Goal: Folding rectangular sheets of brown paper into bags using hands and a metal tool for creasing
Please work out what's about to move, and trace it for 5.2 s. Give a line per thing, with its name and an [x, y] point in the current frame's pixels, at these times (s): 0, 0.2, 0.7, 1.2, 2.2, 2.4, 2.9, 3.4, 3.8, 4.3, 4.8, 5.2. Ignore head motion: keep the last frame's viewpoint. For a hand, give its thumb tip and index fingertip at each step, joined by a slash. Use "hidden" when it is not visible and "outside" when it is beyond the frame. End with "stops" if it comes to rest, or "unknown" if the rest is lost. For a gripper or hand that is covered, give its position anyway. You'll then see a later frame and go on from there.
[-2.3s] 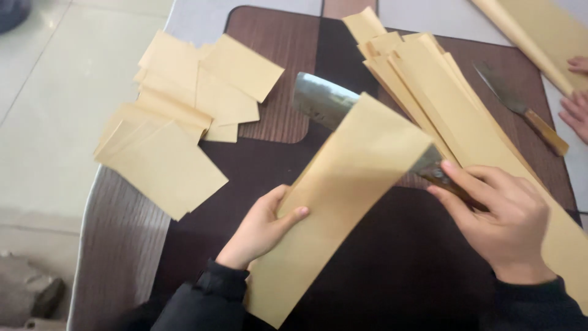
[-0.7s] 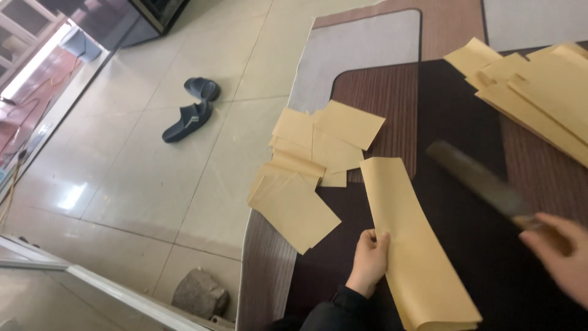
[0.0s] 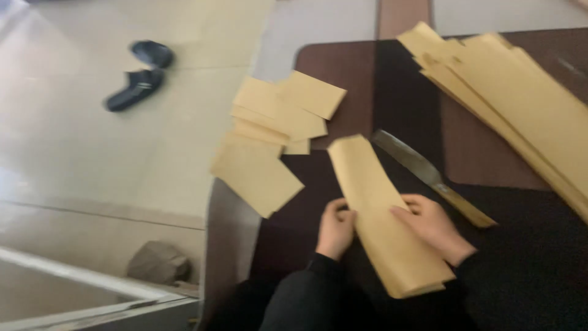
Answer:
brown paper sheet: [386, 216] [398, 195] [409, 145] [346, 187] [395, 205] [393, 160] [419, 193] [412, 214] [411, 215] [412, 214] [411, 222] [405, 222]
brown paper sheet: [386, 222] [378, 211] [422, 138] stops
left hand: [357, 213]/[351, 204] [357, 206]/[351, 195] [367, 196]/[370, 195] [351, 188]/[363, 179] [382, 209]/[376, 195] [372, 187]/[371, 192] [389, 210]/[375, 183] [398, 202]/[398, 198] [399, 201]/[397, 199] [404, 205]/[401, 200] [394, 197]/[399, 195] [397, 199]/[401, 198]
right hand: [394, 208]/[400, 201] [403, 198]/[409, 198] [435, 168]/[433, 166] [408, 173]/[403, 177] [407, 207]/[403, 199] [406, 198]/[402, 190] [433, 174]/[446, 166] [412, 188]/[420, 187] [424, 184]/[427, 181] [427, 178]/[429, 170] [418, 185]/[418, 184] [410, 191]/[406, 187]

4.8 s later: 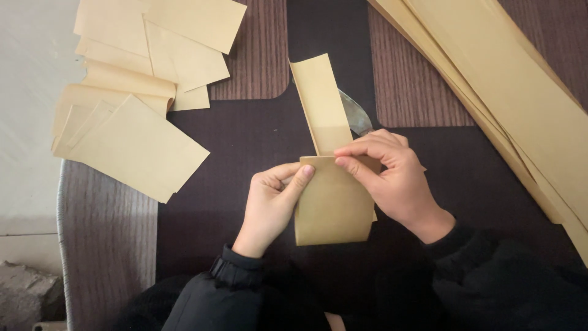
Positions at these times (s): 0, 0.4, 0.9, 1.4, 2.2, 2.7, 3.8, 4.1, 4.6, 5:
knife with wooden handle: [359, 121] [359, 121] [359, 121] [359, 121] [359, 121] [359, 121] [368, 120] [421, 70] [309, 155] [313, 158]
brown paper sheet: [333, 202] [325, 205] [330, 172] [315, 160] [337, 240] [346, 209] [272, 139] [247, 131] [164, 132] [172, 129]
left hand: [312, 169]/[318, 164] [315, 175]/[320, 170] [311, 182]/[307, 181] [243, 146]/[254, 160] [329, 192]/[318, 199] [305, 179]/[297, 191] [266, 143]/[278, 148] [236, 137]/[250, 128] [154, 137]/[170, 120] [160, 136]/[176, 121]
right hand: [338, 157]/[338, 155] [329, 167]/[324, 161] [368, 133]/[366, 133] [380, 131]/[378, 128] [327, 179]/[321, 174] [354, 145]/[352, 154] [392, 158]/[402, 141] [443, 149]/[461, 132] [380, 169]/[385, 147] [377, 166]/[381, 146]

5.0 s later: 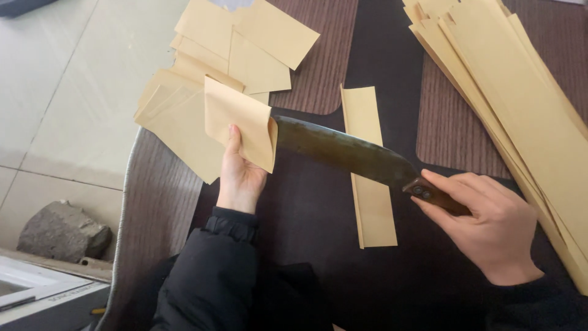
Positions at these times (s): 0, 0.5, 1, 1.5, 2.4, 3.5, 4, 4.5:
knife with wooden handle: [372, 164] [378, 153] [421, 143] [446, 133] [479, 112] [454, 137] [454, 123] [454, 123]
brown paper sheet: [241, 121] [237, 123] [307, 133] [328, 155] [343, 174] [215, 126] stops
brown paper sheet: [371, 179] [371, 179] [371, 179] [371, 179] [371, 179] [371, 179] [367, 172] [363, 160]
left hand: [230, 126]/[244, 116] [228, 125]/[243, 114] [299, 141]/[304, 138] [320, 161]/[324, 158] [329, 173]/[335, 175] [306, 166]/[303, 165] [362, 207]/[359, 194] [334, 181]/[339, 177]
right hand: [419, 189]/[427, 171] [420, 191]/[425, 171] [418, 193]/[424, 170] [416, 189]/[421, 164] [426, 174]/[438, 156] [438, 199]/[455, 184] [376, 215]/[376, 204] [388, 199]/[384, 165]

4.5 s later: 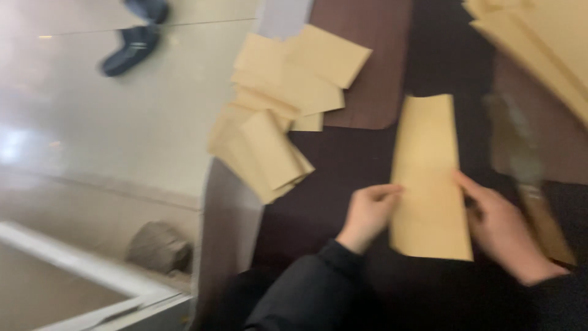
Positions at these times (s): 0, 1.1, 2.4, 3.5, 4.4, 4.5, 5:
brown paper sheet: [430, 179] [487, 162] [526, 199] [470, 190] [502, 173] [499, 171] [418, 169]
left hand: [396, 196]/[401, 191] [397, 172]/[424, 174] [450, 218]/[456, 217] [369, 159]/[371, 168] [367, 158]/[377, 174] [363, 157]/[372, 172] [342, 156]/[350, 168]
right hand: [461, 214]/[453, 178] [436, 194]/[440, 213] [452, 179]/[470, 172] [495, 161]/[496, 170] [507, 165]/[508, 175] [503, 165]/[507, 175] [511, 219]/[550, 209]

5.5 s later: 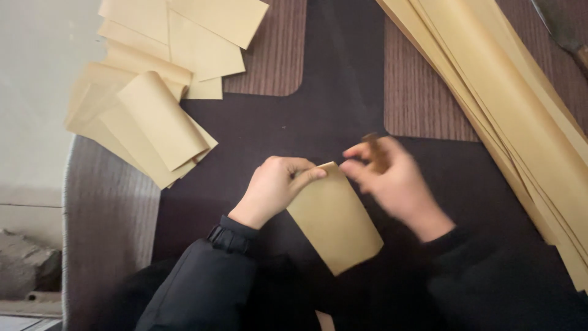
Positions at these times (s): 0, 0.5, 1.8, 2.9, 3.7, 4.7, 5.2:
knife with wooden handle: [363, 115] [423, 98] [357, 82] [317, 131] [327, 144] [329, 145] [335, 136]
brown paper sheet: [335, 219] [331, 192] [267, 148] [171, 118] [253, 112] [266, 147] [269, 140]
left hand: [324, 170]/[319, 175] [338, 161]/[335, 173] [263, 123]/[265, 136] [133, 120]/[159, 103] [244, 123]/[241, 107] [262, 157]/[267, 143] [260, 147]/[269, 138]
right hand: [345, 166]/[356, 154] [374, 149]/[393, 140] [373, 136]/[385, 114] [361, 166]/[362, 129] [354, 168]/[355, 138] [363, 171]/[362, 140] [367, 167]/[370, 137]

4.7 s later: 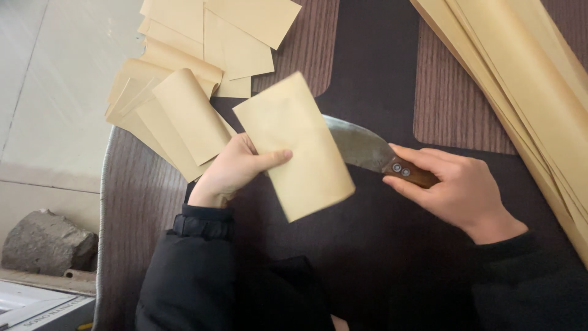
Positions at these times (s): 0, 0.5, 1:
knife with wooden handle: [358, 149] [365, 139] [368, 126]
brown paper sheet: [294, 147] [297, 139] [319, 133]
left hand: [289, 156]/[294, 143] [288, 146]/[297, 138] [295, 132]/[307, 147]
right hand: [391, 177]/[392, 145] [395, 173]/[401, 143] [396, 165]/[405, 130]

